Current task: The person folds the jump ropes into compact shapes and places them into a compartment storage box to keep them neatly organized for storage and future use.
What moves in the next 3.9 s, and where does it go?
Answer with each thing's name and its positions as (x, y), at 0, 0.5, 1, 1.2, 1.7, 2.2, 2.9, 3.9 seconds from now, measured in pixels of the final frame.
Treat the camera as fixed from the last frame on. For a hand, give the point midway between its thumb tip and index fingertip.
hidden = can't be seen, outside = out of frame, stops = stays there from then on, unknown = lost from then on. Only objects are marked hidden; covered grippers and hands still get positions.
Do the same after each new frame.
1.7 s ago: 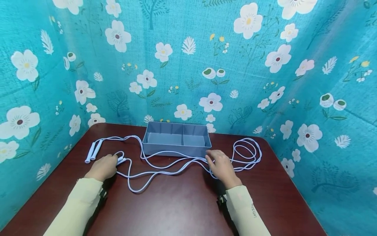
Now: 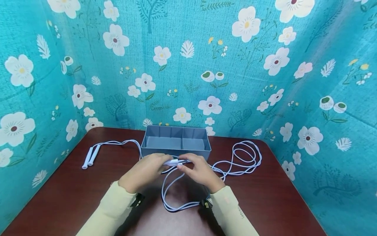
lavender jump rope: (173, 163) (177, 163) (174, 160) (173, 162) (173, 160) (167, 160) (135, 129) (166, 155)
left hand: (173, 166) (180, 167) (178, 162) (177, 164) (178, 166) (169, 169) (141, 136) (170, 162)
right hand: (181, 163) (181, 165) (181, 159) (182, 157) (185, 157) (188, 165) (208, 161) (184, 165)

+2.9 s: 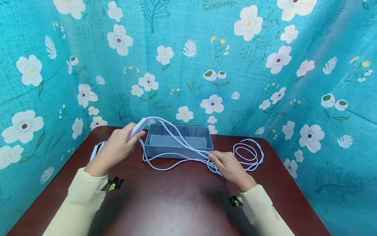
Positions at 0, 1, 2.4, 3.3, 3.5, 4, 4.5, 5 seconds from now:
lavender jump rope: (140, 127) (170, 152) (181, 156) (179, 159) (180, 167) (185, 176) (187, 173) (186, 167)
left hand: (145, 134) (174, 159) (176, 160) (175, 161) (178, 163) (182, 178) (182, 174) (181, 164)
right hand: (211, 158) (187, 163) (178, 175) (179, 173) (181, 172) (190, 172) (189, 166) (189, 161)

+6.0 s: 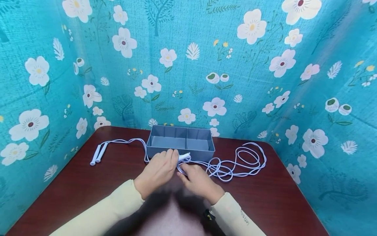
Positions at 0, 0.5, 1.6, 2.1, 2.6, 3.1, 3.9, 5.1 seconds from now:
lavender jump rope: (183, 158) (182, 164) (181, 166) (184, 169) (185, 168) (179, 154) (171, 142) (178, 155)
left hand: (178, 156) (177, 164) (177, 163) (180, 165) (181, 164) (174, 152) (165, 142) (172, 153)
right hand: (182, 175) (184, 175) (187, 167) (189, 161) (190, 160) (186, 163) (171, 181) (190, 157)

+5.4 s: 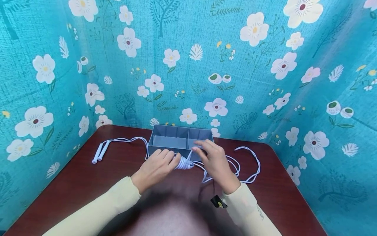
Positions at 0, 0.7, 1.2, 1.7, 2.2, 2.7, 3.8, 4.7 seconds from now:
lavender jump rope: (184, 163) (184, 163) (183, 157) (175, 142) (175, 142) (176, 149) (184, 165) (181, 157)
left hand: (178, 160) (178, 159) (177, 153) (168, 141) (168, 142) (170, 147) (177, 159) (175, 152)
right hand: (196, 149) (195, 150) (191, 157) (181, 168) (184, 172) (187, 166) (195, 150) (193, 158)

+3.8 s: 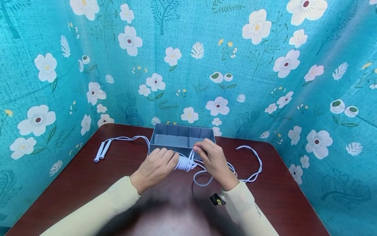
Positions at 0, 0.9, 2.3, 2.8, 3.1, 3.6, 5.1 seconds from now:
lavender jump rope: (185, 164) (183, 156) (181, 145) (179, 144) (179, 145) (182, 151) (191, 173)
left hand: (178, 158) (176, 151) (173, 143) (172, 143) (173, 143) (176, 147) (183, 164)
right hand: (197, 149) (194, 157) (177, 172) (174, 185) (174, 187) (178, 179) (193, 154)

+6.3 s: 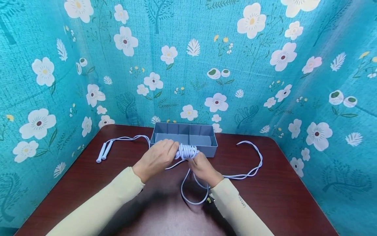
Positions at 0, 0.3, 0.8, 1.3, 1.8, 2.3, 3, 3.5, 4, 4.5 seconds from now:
lavender jump rope: (187, 151) (184, 146) (180, 138) (178, 137) (178, 139) (182, 146) (185, 156) (185, 161) (183, 152) (184, 146)
left hand: (178, 147) (175, 143) (172, 135) (171, 135) (171, 136) (175, 142) (179, 152) (179, 154) (176, 148) (175, 141)
right hand: (189, 158) (182, 161) (174, 167) (171, 176) (176, 168) (187, 152) (193, 142) (194, 142) (191, 147) (185, 161)

